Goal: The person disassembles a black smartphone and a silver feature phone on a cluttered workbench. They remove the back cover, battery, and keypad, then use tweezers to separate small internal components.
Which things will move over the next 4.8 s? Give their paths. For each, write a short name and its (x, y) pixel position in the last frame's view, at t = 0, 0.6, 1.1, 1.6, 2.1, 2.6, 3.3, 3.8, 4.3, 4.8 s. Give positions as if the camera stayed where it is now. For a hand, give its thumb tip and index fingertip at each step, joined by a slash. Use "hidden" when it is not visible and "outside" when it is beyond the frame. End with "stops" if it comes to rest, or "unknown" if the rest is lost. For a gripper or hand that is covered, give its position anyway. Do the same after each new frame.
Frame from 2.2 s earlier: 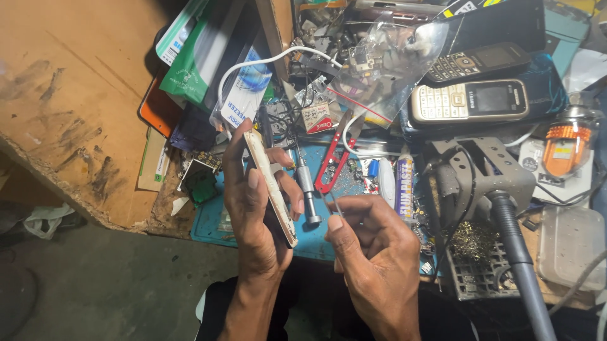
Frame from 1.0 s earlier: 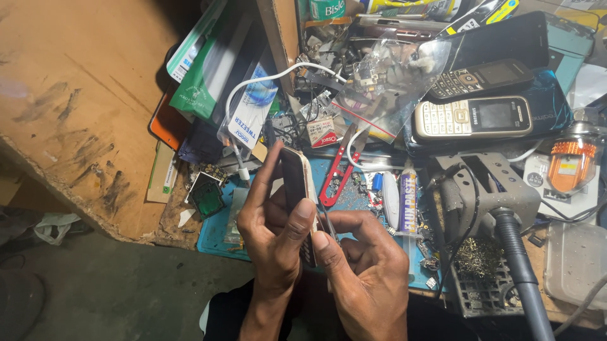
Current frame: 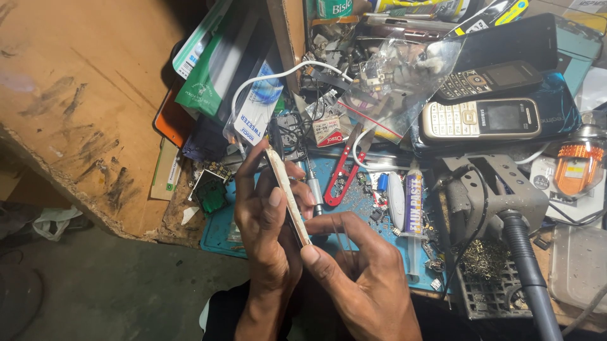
feature phone body: (287, 197) (294, 196) (293, 198) (301, 205) (303, 206) (318, 209) (313, 206) (326, 209) (307, 207) (303, 205)
black phone front cover: (290, 197) (294, 196) (293, 198) (301, 205) (303, 206) (318, 209) (313, 206) (326, 209) (307, 207) (303, 205)
metal tweezers: (342, 242) (359, 228) (336, 231) (338, 234) (346, 241) (361, 246) (353, 237) (356, 233) (341, 227) (330, 231)
left hand: (276, 190)/(262, 143) (285, 185)/(283, 145) (279, 183)/(278, 139) (292, 191)/(293, 145) (296, 192)/(294, 144) (311, 197)/(307, 148) (308, 196)/(300, 145) (321, 200)/(315, 149) (302, 196)/(293, 146) (299, 196)/(287, 144)
right hand: (311, 250)/(311, 233) (332, 228)/(325, 224) (337, 238)/(338, 222) (339, 244)/(341, 233) (338, 242)/(342, 231) (352, 245)/(359, 230) (346, 240)/(352, 228) (355, 240)/(361, 229) (336, 233)/(336, 230) (332, 241)/(336, 237)

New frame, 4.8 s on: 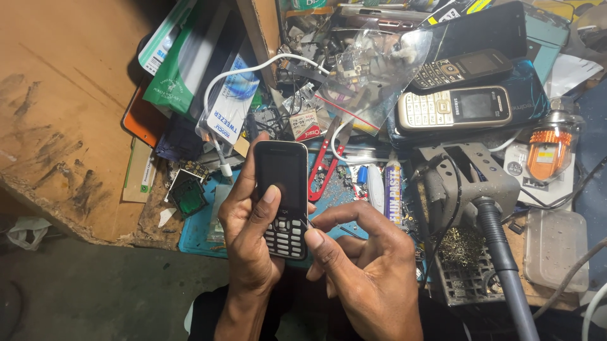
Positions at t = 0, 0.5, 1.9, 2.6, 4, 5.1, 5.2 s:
feature phone body: (282, 200) (282, 200) (304, 206) (289, 206) (255, 186) (245, 186) (245, 187)
black phone front cover: (282, 200) (282, 200) (304, 206) (288, 206) (254, 186) (245, 186) (245, 187)
metal tweezers: (310, 225) (314, 224) (329, 233) (310, 233) (300, 239) hidden hidden
left hand: (277, 191)/(264, 138) (277, 190)/(265, 139) (296, 199)/(293, 147) (276, 191)/(282, 143) (237, 175)/(242, 143) (224, 180)/(227, 153) (224, 180)/(224, 152)
right hand: (312, 235)/(316, 231) (327, 218)/(320, 213) (338, 229)/(337, 227) (317, 230)/(320, 223) (302, 247)/(298, 230) (289, 242)/(291, 223) (289, 242)/(291, 221)

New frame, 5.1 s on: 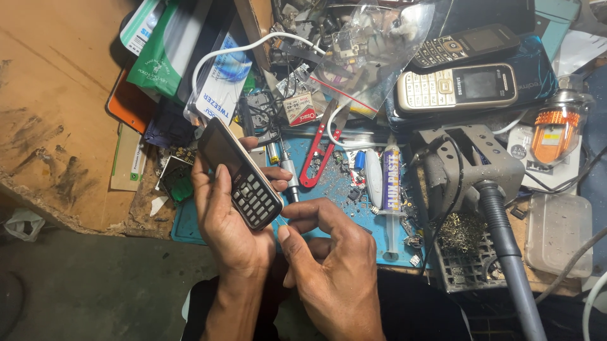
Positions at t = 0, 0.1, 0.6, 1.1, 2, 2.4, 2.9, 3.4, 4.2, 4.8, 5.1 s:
feature phone body: (240, 173) (240, 173) (246, 171) (244, 184) (264, 197) (308, 203) (347, 211) (338, 202) (351, 194) (360, 205) (353, 218)
black phone front cover: (240, 173) (240, 173) (246, 171) (244, 184) (264, 197) (306, 203) (339, 211) (329, 202) (336, 193) (344, 197) (338, 198)
left hand: (217, 166)/(221, 139) (218, 167)/(218, 138) (233, 163)/(199, 130) (240, 166)/(201, 154) (253, 174)/(236, 158) (273, 178)/(285, 145) (330, 258)/(330, 168) (321, 235)/(319, 169) (352, 229)/(325, 169) (352, 238)/(328, 165) (348, 234)/(327, 169)
right hand: (285, 229)/(287, 210) (285, 229)/(288, 208) (287, 221)/(294, 203) (296, 225)/(300, 211) (271, 254)/(282, 182) (317, 262)/(322, 171) (355, 282)/(347, 162) (342, 247)/(336, 170) (355, 215)/(351, 168) (378, 198)/(344, 218) (382, 201)/(339, 206)

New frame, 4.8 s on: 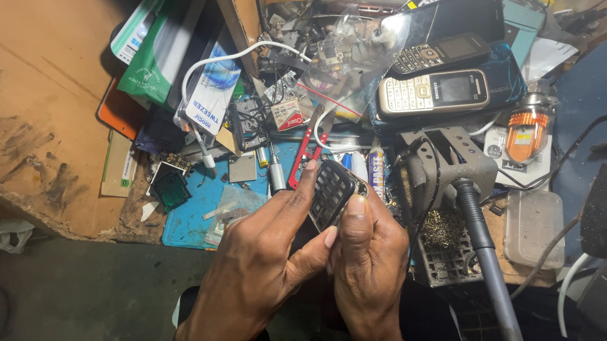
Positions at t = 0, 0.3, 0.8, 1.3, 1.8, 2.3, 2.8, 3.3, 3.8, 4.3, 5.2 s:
feature phone body: (343, 204) (337, 216) (331, 224) (322, 228) (321, 222) (327, 221) (324, 232) (315, 253) (310, 254) (303, 258) (319, 237)
black phone front cover: (328, 197) (323, 197) (316, 198) (291, 211) (291, 210) (290, 202) (249, 198) (174, 224) (197, 191) (191, 193) (158, 175)
white rubber keypad: hidden (336, 206) (333, 198) (326, 190) (327, 185) (337, 183) (338, 193) (329, 211) (323, 213) (317, 215) (341, 203)
small LCD screen: hidden hidden hidden (292, 249) (308, 245) (312, 245) (310, 257) (301, 278) (299, 281) (293, 283) (289, 259)
metal tweezers: hidden hidden hidden hidden hidden hidden (323, 294) (319, 313) (313, 322) (310, 320) (303, 311)
left hand: (337, 236)/(312, 166) (332, 232)/(312, 170) (325, 225)/(310, 172) (293, 198)/(299, 219) (289, 193)/(310, 192) (283, 194)/(308, 191) (226, 185)/(254, 183) (173, 233)/(141, 215) (193, 215)/(147, 188) (198, 222)/(146, 188) (300, 294)/(284, 233)
right hand: (361, 197)/(330, 217) (364, 199)/(325, 206) (364, 197)/(323, 218) (362, 184)/(317, 176) (356, 185)/(319, 191) (370, 191)/(338, 167) (379, 195)/(334, 191) (371, 216)/(327, 209) (368, 219)/(323, 211) (359, 219)/(315, 210) (385, 220)/(343, 178)

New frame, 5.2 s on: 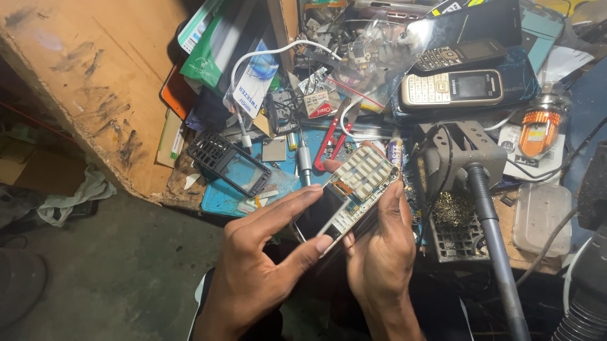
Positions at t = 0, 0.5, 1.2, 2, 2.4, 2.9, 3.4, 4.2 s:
feature phone body: (345, 197) (344, 197) (283, 187) (255, 182) (253, 184) (261, 190) (262, 192) (222, 230)
white rubber keypad: (365, 172) (367, 174) (318, 196) (290, 202) (291, 207) (314, 195) (316, 196) (327, 183)
small LCD screen: (319, 214) (310, 195) (262, 180) (244, 175) (250, 177) (268, 180) (271, 183) (226, 217)
silver keypad contact sheet: hidden hidden hidden hidden hidden (292, 214) (293, 217) (259, 253)
left hand: (328, 240)/(317, 190) (289, 204)/(302, 185) (211, 190)/(228, 143) (195, 178)/(225, 142) (197, 175)/(225, 142) (217, 166)/(229, 143) (253, 180)/(232, 143) (199, 215)/(184, 175)
right hand: (403, 185)/(367, 152) (403, 188)/(375, 148) (325, 196)/(334, 177) (283, 208)/(296, 184) (298, 199)/(305, 196) (325, 192)/(328, 190) (326, 192)/(332, 189) (339, 192)/(346, 176)

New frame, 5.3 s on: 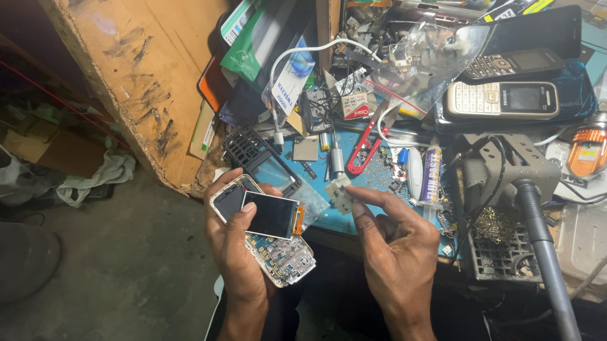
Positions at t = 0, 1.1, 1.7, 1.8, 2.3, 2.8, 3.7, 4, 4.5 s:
feature phone body: (262, 234) (266, 235) (288, 236) (285, 234) (292, 237) (294, 239) (253, 229) (274, 227) (275, 196)
white rubber keypad: (340, 192) (294, 144) stops
small LCD screen: (269, 215) (274, 217) (312, 206) (327, 196) (326, 201) (319, 201) (298, 176) stops
silver keypad contact sheet: (292, 260) (298, 265) (312, 267) (311, 265) (318, 268) (320, 268) (286, 255) (305, 258) (325, 225)
left hand: (249, 208)/(240, 169) (251, 206)/(243, 172) (257, 196)/(267, 172) (247, 197)/(267, 169) (290, 207)/(271, 173) (300, 206)/(278, 177) (187, 212)/(228, 167) (204, 207)/(251, 160) (217, 177)/(258, 132)
right hand: (356, 210)/(352, 190) (354, 198)/(336, 201) (337, 216)/(335, 222) (350, 209)/(346, 213) (350, 213)/(345, 213) (341, 216)/(338, 210) (336, 203)/(348, 162) (342, 212)/(337, 217) (345, 229)/(345, 209)

